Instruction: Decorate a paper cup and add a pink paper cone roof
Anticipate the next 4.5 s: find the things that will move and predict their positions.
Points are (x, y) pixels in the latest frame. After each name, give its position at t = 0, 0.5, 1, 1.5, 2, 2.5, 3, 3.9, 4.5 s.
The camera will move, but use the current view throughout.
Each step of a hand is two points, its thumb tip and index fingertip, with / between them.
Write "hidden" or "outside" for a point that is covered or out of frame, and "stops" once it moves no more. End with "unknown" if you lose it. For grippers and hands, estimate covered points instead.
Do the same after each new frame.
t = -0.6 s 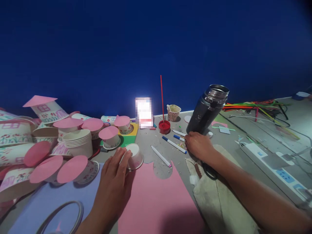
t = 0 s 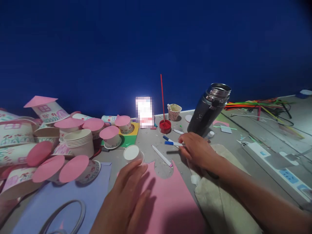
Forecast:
white marker with teal end: (177, 144) (147, 181) (142, 187) (153, 173) (161, 173) (169, 159) (165, 160) (163, 175) (167, 157)
blue marker cap: (169, 143) (140, 184) (133, 190) (140, 177) (141, 182) (138, 180) (134, 179) (145, 189) (149, 162)
left hand: (144, 189)/(148, 167) (138, 190)/(143, 183) (135, 190)/(140, 192) (136, 178)/(140, 180) (138, 181)/(142, 191) (139, 181)/(142, 197) (135, 175)/(142, 183) (146, 188)/(151, 201) (133, 175)/(132, 155)
right hand: (181, 147)/(181, 146) (150, 187)/(153, 179) (142, 191)/(142, 182) (152, 177)/(148, 172) (151, 181)/(148, 178) (158, 160)/(159, 168) (161, 157)/(156, 165) (149, 183)/(153, 185) (156, 156)/(160, 163)

